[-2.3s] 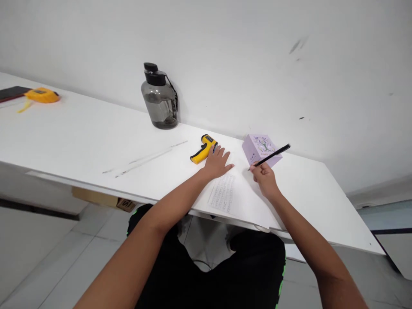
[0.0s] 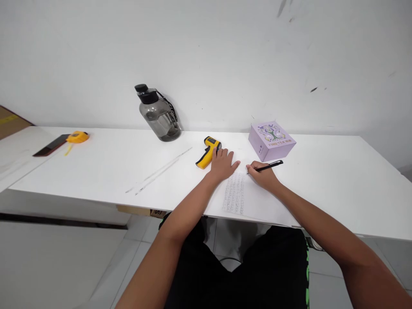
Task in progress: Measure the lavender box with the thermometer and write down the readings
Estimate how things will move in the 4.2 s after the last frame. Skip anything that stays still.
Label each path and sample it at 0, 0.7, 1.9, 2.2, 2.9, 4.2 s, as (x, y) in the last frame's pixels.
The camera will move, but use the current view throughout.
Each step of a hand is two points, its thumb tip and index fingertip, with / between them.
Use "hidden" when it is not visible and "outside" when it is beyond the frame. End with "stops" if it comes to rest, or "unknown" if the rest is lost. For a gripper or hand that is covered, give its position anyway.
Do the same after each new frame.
black pen: (267, 167) (265, 167) (267, 177) (262, 179) (258, 179) (244, 181)
left hand: (238, 161)/(233, 156) (239, 161)/(233, 156) (239, 161)/(233, 156) (239, 161)/(233, 156) (239, 162)/(233, 156) (227, 155)/(225, 144)
right hand: (247, 166)/(254, 174) (248, 167)/(255, 174) (249, 163)/(248, 163) (246, 166)/(246, 167) (248, 166)/(245, 162) (254, 164)/(249, 158)

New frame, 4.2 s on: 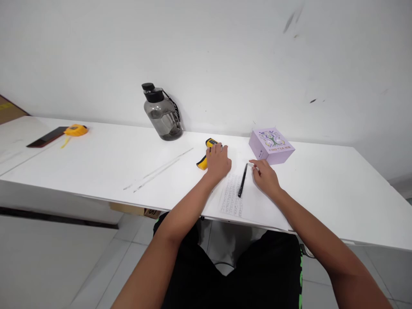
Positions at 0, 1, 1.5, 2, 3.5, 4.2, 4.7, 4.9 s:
yellow infrared thermometer: (207, 153) (225, 150) (234, 152) (235, 154) (238, 157) stops
left hand: (228, 158)/(227, 147) (231, 147)/(228, 153) (240, 159)/(241, 149) (242, 159)/(243, 151) (244, 159)/(246, 155) stops
right hand: (254, 167)/(249, 162) (267, 156)/(281, 145) (295, 149)/(286, 150) (292, 153)/(280, 149) (285, 154)/(278, 154) stops

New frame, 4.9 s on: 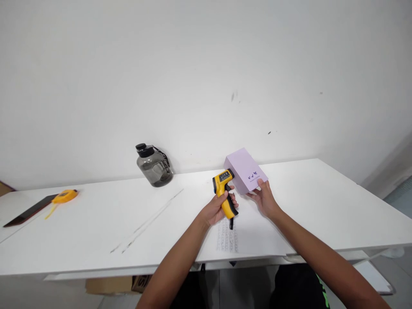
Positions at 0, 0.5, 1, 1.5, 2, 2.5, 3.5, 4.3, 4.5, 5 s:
black pen: (232, 222) (232, 222) (232, 222) (232, 222) (232, 222) (227, 214) (252, 195) (251, 201) stops
yellow infrared thermometer: (223, 190) (223, 190) (219, 186) (215, 182) (214, 185) (214, 186) (210, 190) stops
lavender box: (245, 170) (246, 170) (250, 173) (258, 173) (254, 173) stops
left hand: (228, 191)/(233, 187) (229, 191)/(233, 188) (225, 184)/(226, 184) (221, 191)/(211, 181) (219, 193)/(210, 185) (220, 192)/(211, 187) (236, 200)/(237, 201) (236, 201)/(237, 195) stops
right hand: (259, 178)/(257, 178) (259, 179)/(257, 178) (259, 177)/(269, 173) (259, 179)/(271, 171) (249, 186)/(254, 175) (236, 207)/(232, 210) (238, 194)/(238, 208) (235, 204)/(239, 212) stops

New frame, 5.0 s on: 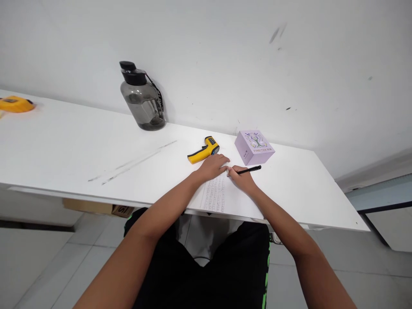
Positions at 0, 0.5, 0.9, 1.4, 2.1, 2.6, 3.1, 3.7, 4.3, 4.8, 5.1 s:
black pen: (246, 171) (247, 171) (246, 171) (246, 171) (247, 170) (248, 177) (231, 178) (223, 175) stops
yellow infrared thermometer: (205, 149) (205, 149) (205, 149) (207, 148) (209, 147) (209, 146) (210, 147) (209, 147) (212, 142) (212, 141) (218, 146)
left hand: (228, 166)/(229, 163) (229, 162)/(230, 160) (221, 153)/(222, 151) (217, 152)/(217, 147) (214, 149)/(211, 140) (212, 149)/(210, 140) (212, 150)/(206, 142) (215, 154)/(204, 149) (212, 142)/(202, 136) (221, 143)/(217, 144) (222, 146)/(224, 146)
right hand: (229, 169)/(229, 177) (230, 167)/(230, 176) (229, 166)/(230, 177) (230, 167)/(230, 177) (230, 167)/(231, 177) (231, 166)/(230, 171) (234, 171)/(229, 162) (251, 157)/(255, 149) (246, 157)/(268, 148) (274, 149)/(261, 148) (267, 149)/(253, 150)

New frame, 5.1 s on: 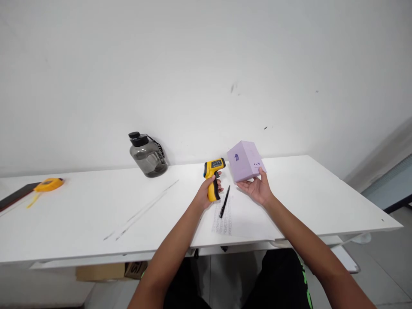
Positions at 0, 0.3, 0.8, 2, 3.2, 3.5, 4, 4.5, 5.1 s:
left hand: (216, 175)/(220, 173) (218, 176)/(223, 175) (220, 178)/(224, 179) stops
right hand: (258, 166)/(248, 169) (252, 168)/(243, 169) (247, 172)/(240, 171) (247, 173)/(241, 172) stops

